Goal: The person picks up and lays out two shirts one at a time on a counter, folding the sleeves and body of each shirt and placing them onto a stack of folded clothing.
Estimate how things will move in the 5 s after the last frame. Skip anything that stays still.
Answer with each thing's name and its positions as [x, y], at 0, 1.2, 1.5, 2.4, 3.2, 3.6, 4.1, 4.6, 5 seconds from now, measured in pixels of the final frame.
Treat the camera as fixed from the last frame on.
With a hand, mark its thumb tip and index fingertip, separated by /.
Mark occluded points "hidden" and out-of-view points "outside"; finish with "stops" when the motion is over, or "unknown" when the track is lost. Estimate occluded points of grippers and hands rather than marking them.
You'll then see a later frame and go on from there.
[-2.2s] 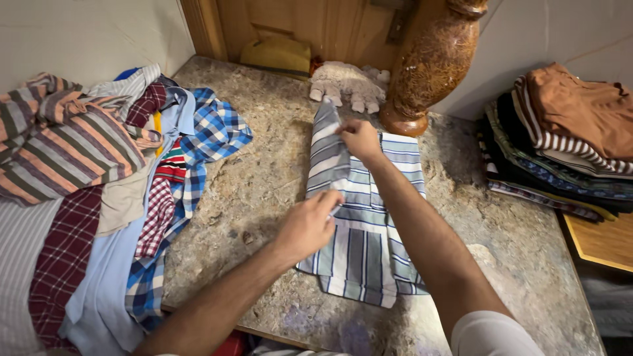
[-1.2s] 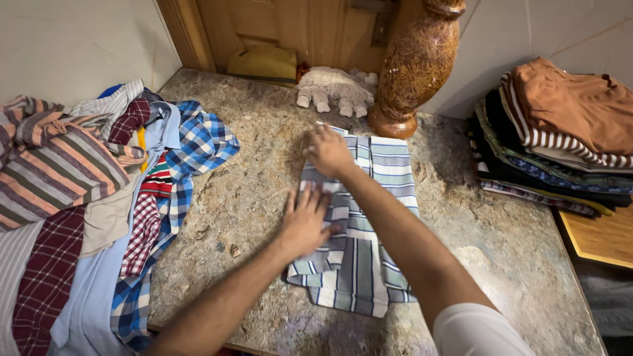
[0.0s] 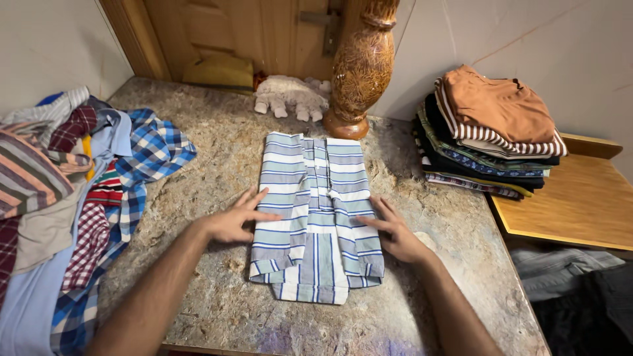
blue and white striped collared shirt: [316, 216] [317, 185] [315, 181] [315, 184] [315, 186] [313, 188] [311, 199] [381, 170] [515, 81]
left hand: [249, 243]/[280, 220] [270, 166]/[265, 174] [270, 169]/[261, 171] [313, 193]/[306, 169] [273, 183]/[256, 181] [270, 187]/[260, 183] [264, 197]/[269, 175] [329, 169]/[334, 138] [457, 81]/[461, 45]
right hand: [374, 236]/[357, 218] [369, 183]/[377, 175] [364, 181]/[365, 169] [317, 193]/[328, 169] [358, 199]/[373, 208] [360, 203]/[375, 200] [360, 210]/[369, 188] [448, 195]/[435, 167] [592, 98]/[593, 73]

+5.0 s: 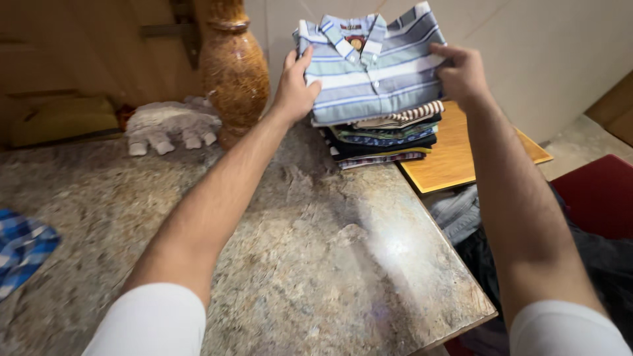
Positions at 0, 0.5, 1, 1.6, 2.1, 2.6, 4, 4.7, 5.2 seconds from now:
blue and white striped collared shirt: [371, 69] [370, 80] [378, 76] [380, 81] stops
peach, green and purple striped T-shirt: outside outside outside outside outside outside [284, 244] [244, 261] [204, 245]
left hand: [318, 83]/[308, 46] [338, 84]/[330, 68] [388, 108]/[379, 86] [356, 123]/[342, 88] [187, 252]/[170, 229] outside [222, 248]/[212, 225] [153, 228]/[154, 226] [37, 229]/[39, 222]
right hand: [436, 71]/[430, 48] [427, 76]/[426, 68] [405, 95]/[412, 83] [400, 98]/[417, 77] [216, 239]/[207, 221] [120, 281]/[109, 257] [372, 214]/[367, 199] [229, 244]/[223, 228] [373, 194]/[372, 184]

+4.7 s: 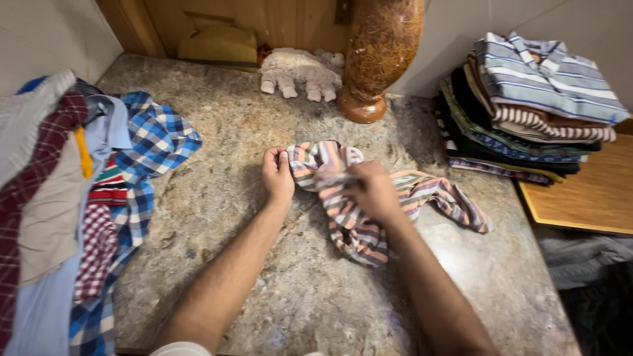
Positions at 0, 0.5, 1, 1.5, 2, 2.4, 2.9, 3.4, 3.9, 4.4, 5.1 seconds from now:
peach, green and purple striped T-shirt: [371, 208] [356, 175] [343, 180] [341, 166] [337, 176] [317, 149] [325, 148] [340, 155] [333, 146] [333, 79] [330, 216]
left hand: [284, 153]/[284, 151] [215, 120]/[218, 114] [263, 150]/[262, 147] [265, 131]/[261, 130] [259, 118]/[269, 115] [248, 113]/[258, 99] [197, 101]/[206, 86] [232, 109]/[238, 103] [236, 120]/[248, 101] [190, 0]/outside [208, 282]/[228, 265]
right hand: [346, 190]/[345, 174] [501, 196]/[505, 186] [332, 193]/[331, 146] [347, 112]/[344, 115] [335, 155]/[335, 137] [314, 109]/[311, 114] [356, 130]/[356, 124] [423, 139]/[430, 125] [475, 129]/[470, 118] [500, 68]/[502, 56] [474, 286]/[449, 261]

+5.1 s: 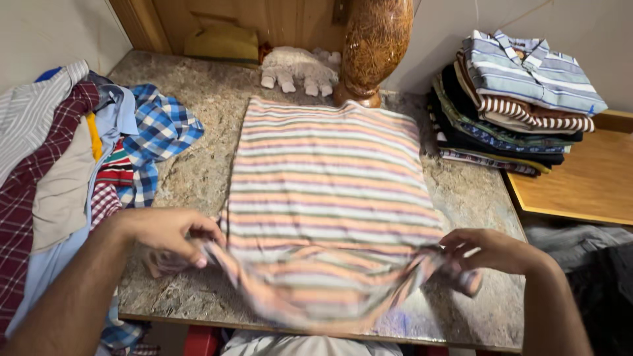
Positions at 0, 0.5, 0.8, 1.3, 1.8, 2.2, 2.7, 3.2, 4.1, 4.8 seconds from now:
peach, green and purple striped T-shirt: [326, 208] [330, 227] [330, 228] [326, 226] [329, 218] [328, 217] [333, 204] [329, 203] [326, 223] [325, 220]
left hand: [206, 256]/[225, 242] [283, 212]/[267, 174] [271, 237]/[255, 193] [322, 165]/[309, 139] [255, 125]/[246, 113] [249, 123]/[240, 122] [241, 86]/[242, 83] [229, 96]/[229, 93] [247, 136]/[240, 135] [242, 136]/[242, 129]
right hand: [463, 264]/[439, 243] [385, 227]/[402, 192] [402, 245]/[417, 208] [347, 169]/[361, 144] [419, 155]/[427, 147] [421, 161]/[425, 151] [426, 110]/[427, 109] [449, 137]/[451, 132] [423, 159]/[428, 159] [434, 152]/[435, 152]

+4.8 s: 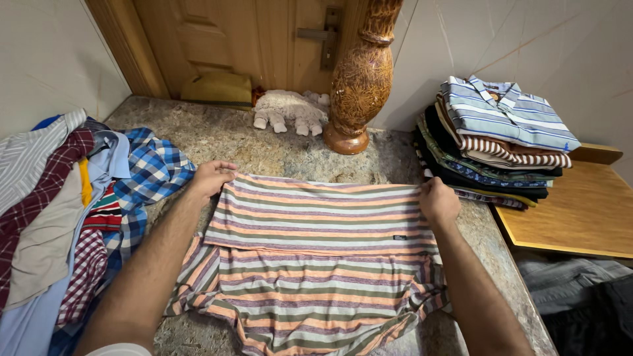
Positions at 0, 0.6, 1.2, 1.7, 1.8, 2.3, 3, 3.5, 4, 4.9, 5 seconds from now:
peach, green and purple striped T-shirt: [318, 259] [323, 251] [314, 215] [311, 219] [309, 219] [308, 217] [311, 200] [314, 198] [307, 199] [320, 211] [329, 214]
left hand: [235, 177]/[235, 170] [311, 215]/[292, 188] [296, 178]/[285, 158] [272, 186]/[259, 164] [290, 191]/[278, 167] [324, 197]/[308, 172] [306, 183]/[296, 162] [368, 263]/[372, 257] [389, 268]/[390, 263] [228, 210]/[226, 200] [218, 206]/[208, 194]
right hand: [422, 187]/[424, 187] [344, 209]/[358, 185] [336, 181]/[353, 161] [387, 194]/[405, 175] [388, 205]/[405, 187] [410, 222]/[426, 201] [402, 188]/[413, 174] [434, 230]/[437, 229] [426, 220]/[432, 216] [353, 234]/[352, 221] [299, 266]/[296, 243]

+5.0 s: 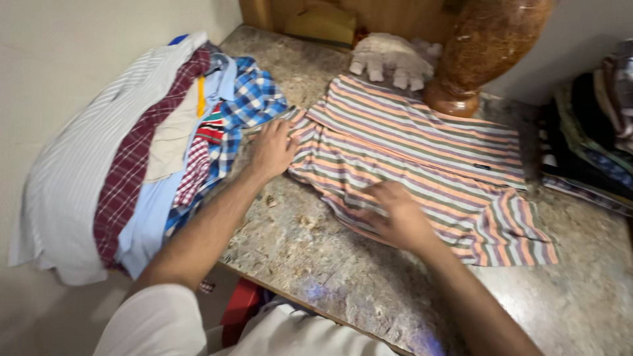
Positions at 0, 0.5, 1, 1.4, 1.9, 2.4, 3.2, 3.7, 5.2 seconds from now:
peach, green and purple striped T-shirt: [405, 173] [393, 166] [389, 166] [394, 170] [382, 167] [387, 174] [390, 172] [405, 177] [382, 181]
left hand: [296, 140]/[289, 127] [291, 150]/[297, 121] [445, 274]/[475, 241] [430, 238]/[440, 219] [425, 225]/[422, 221] [300, 132]/[301, 126] [297, 137]/[291, 133] [345, 180]/[344, 149] [470, 255]/[475, 247]
right hand: [362, 215]/[364, 193] [414, 221]/[412, 208] [524, 246]/[540, 249] [535, 227]/[533, 209] [449, 221]/[470, 189] [454, 225]/[464, 200] [428, 213]/[444, 186] [432, 214]/[449, 186] [497, 142]/[514, 137]

